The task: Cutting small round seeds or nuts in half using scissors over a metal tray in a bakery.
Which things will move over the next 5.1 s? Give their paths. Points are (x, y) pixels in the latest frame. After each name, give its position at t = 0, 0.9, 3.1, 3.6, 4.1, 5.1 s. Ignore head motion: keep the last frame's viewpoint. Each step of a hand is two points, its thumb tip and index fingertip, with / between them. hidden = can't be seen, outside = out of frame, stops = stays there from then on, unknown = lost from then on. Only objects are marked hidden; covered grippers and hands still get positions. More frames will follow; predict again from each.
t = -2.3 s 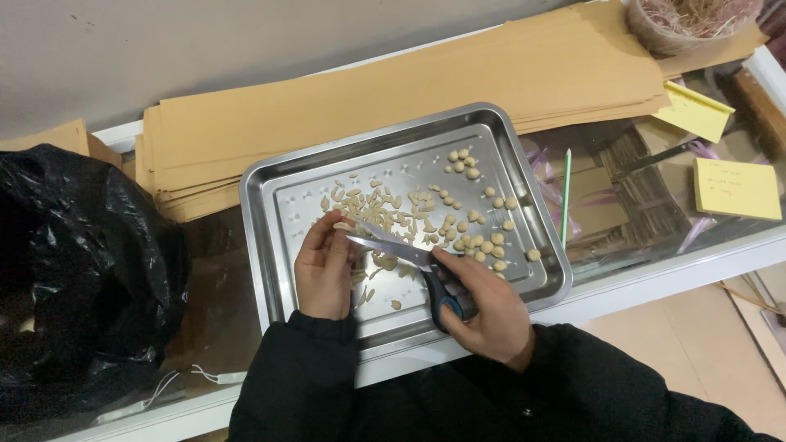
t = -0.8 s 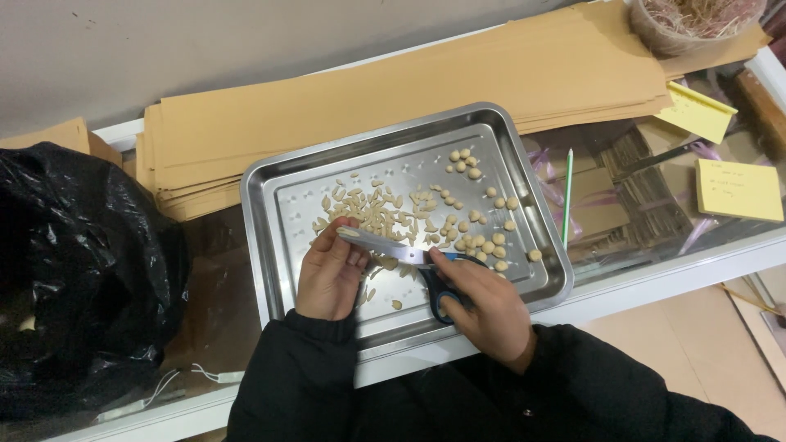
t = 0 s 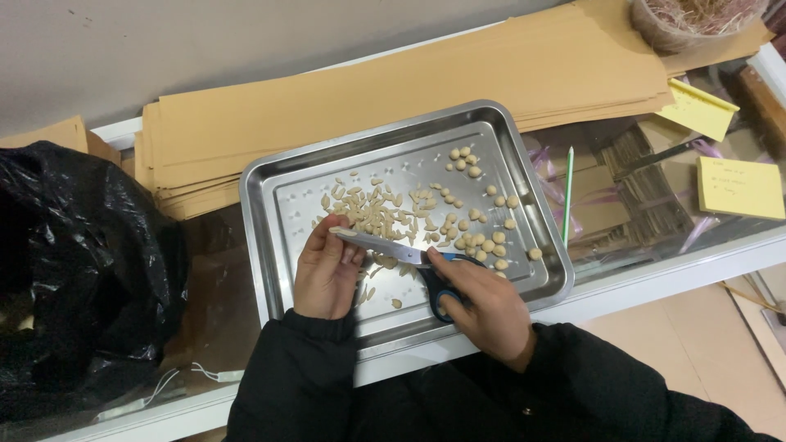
scissors with black and blue handles: (419, 259) (419, 258) hidden hidden (390, 233) (421, 263)
small round beige seed: (336, 230) (342, 226) hidden hidden hidden (359, 233)
left hand: (336, 235)/(339, 219) (342, 235)/(332, 211) (337, 316)/(324, 297) (332, 301)/(313, 278) (295, 254)/(292, 238) (348, 230)/(356, 218)

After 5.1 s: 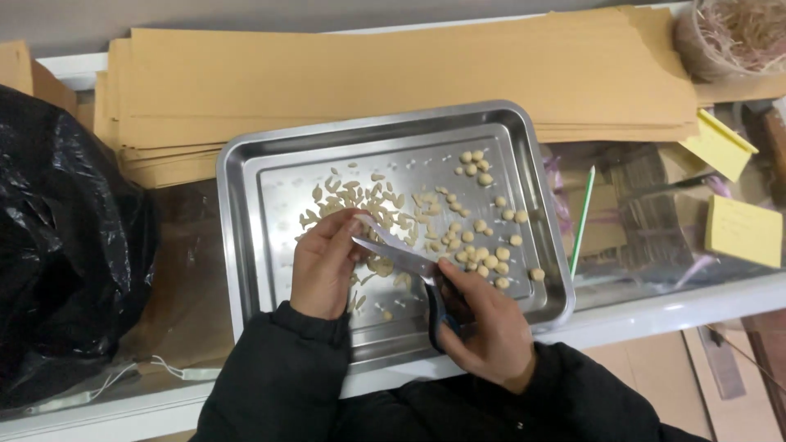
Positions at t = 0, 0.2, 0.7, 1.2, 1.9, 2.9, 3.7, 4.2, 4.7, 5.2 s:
scissors with black and blue handles: (429, 271) (430, 265) (434, 261) (434, 261) (433, 258) (432, 257) (488, 261) (495, 258) (447, 265) (437, 264)
small round beige seed: (365, 228) (379, 224) (379, 220) (370, 216) (374, 216) (374, 214) hidden hidden hidden hidden
small round beige seed: hidden hidden hidden hidden hidden hidden hidden hidden (362, 217) (379, 223)
left hand: (353, 224)/(362, 211) (370, 228)/(381, 213) (372, 227)/(382, 213) (364, 224)/(366, 203) (373, 227)/(373, 211) (373, 224)/(368, 208) (442, 193)/(476, 186) (491, 174)/(488, 174) (359, 224)/(363, 211) (374, 232)/(382, 216)
right hand: (442, 323)/(444, 263) (440, 320)/(450, 260) (442, 312)/(446, 253) (440, 321)/(452, 254) (449, 308)/(451, 251) (448, 307)/(450, 250) (473, 311)/(506, 253) (476, 305)/(508, 248) (448, 317)/(460, 258) (440, 317)/(454, 259)

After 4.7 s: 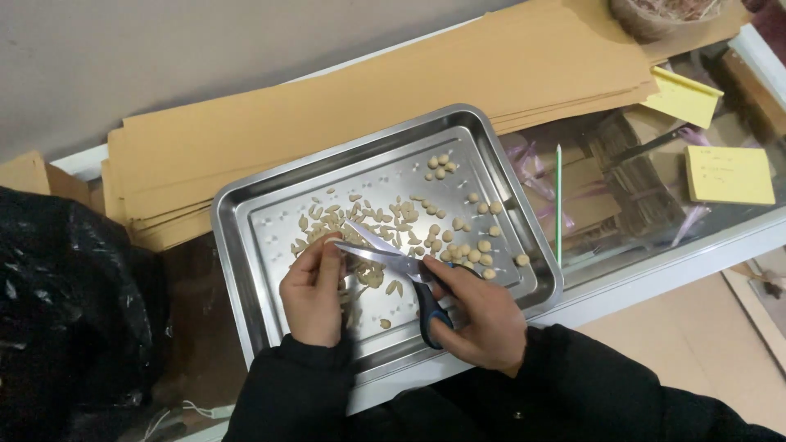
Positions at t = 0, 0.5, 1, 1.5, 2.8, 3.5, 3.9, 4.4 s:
small round beige seed: (335, 241) (351, 243) (348, 243) (356, 249) (356, 245) (354, 246) stops
left hand: (333, 247)/(337, 235) (347, 251)/(353, 236) (347, 254)/(344, 232) (354, 259)/(351, 241) (353, 259)/(350, 239) (352, 255)/(346, 238) stops
right hand: (427, 317)/(428, 260) (423, 319)/(426, 262) (434, 311)/(424, 260) (422, 323)/(421, 264) (426, 318)/(425, 255) (427, 318)/(413, 256) (435, 306)/(418, 251) (440, 309)/(419, 254)

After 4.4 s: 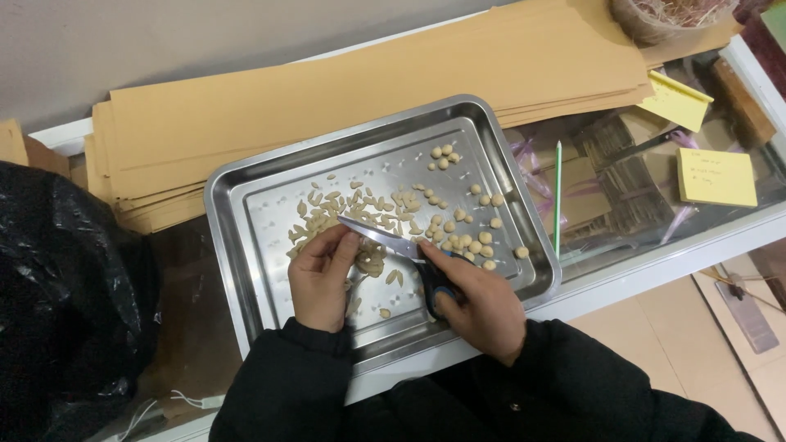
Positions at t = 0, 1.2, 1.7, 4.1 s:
scissors with black and blue handles: (415, 254) (413, 253) (412, 254) (405, 241)
left hand: (352, 237)/(348, 223) (353, 242)/(342, 222) (355, 241)/(342, 221) (509, 99)/(511, 102)
right hand: (442, 296)/(425, 240) (439, 294)/(423, 242) (435, 301)/(421, 245) (421, 292)/(418, 231)

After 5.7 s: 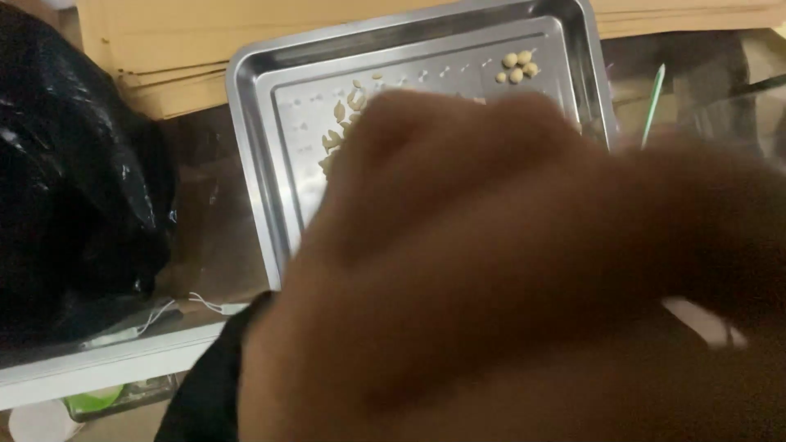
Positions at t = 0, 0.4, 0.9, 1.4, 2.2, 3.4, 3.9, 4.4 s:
scissors with black and blue handles: hidden (524, 189) (483, 198) (474, 202) (483, 204) (478, 201) (479, 197) (479, 192)
left hand: (504, 71)/(519, 55) (400, 165)/(407, 160) (388, 160)/(390, 152) (402, 171)/(396, 143) (403, 171)/(386, 137) (394, 166)/(363, 120) (388, 165)/(360, 114) (388, 175)/(357, 109)
right hand: (481, 239)/(517, 167) (500, 232)/(555, 170) (489, 254)/(512, 191) (497, 252)/(499, 195) (503, 249)/(503, 196) (502, 252)/(497, 196) (497, 249)/(495, 190) (503, 242)/(498, 186)

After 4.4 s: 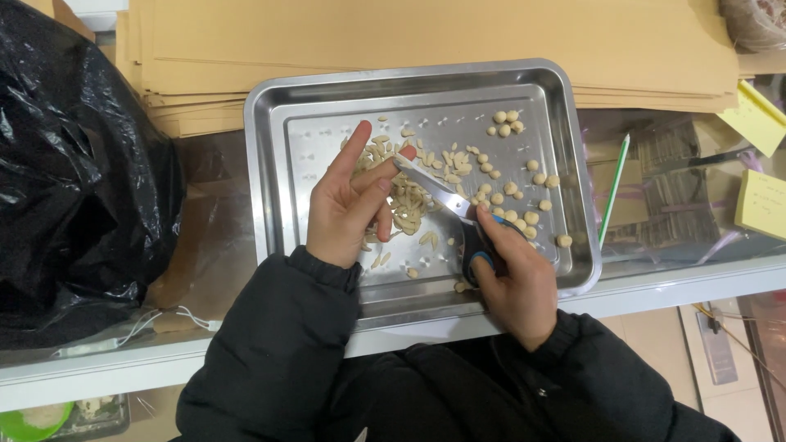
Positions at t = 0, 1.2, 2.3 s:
scissors with black and blue handles: (464, 210) (528, 225) (515, 209)
left hand: (385, 185)/(362, 125) (316, 153)/(315, 140) (491, 133)/(491, 135)
right hand: (483, 258)/(481, 205) (498, 256)/(555, 201) (502, 261)/(538, 205)

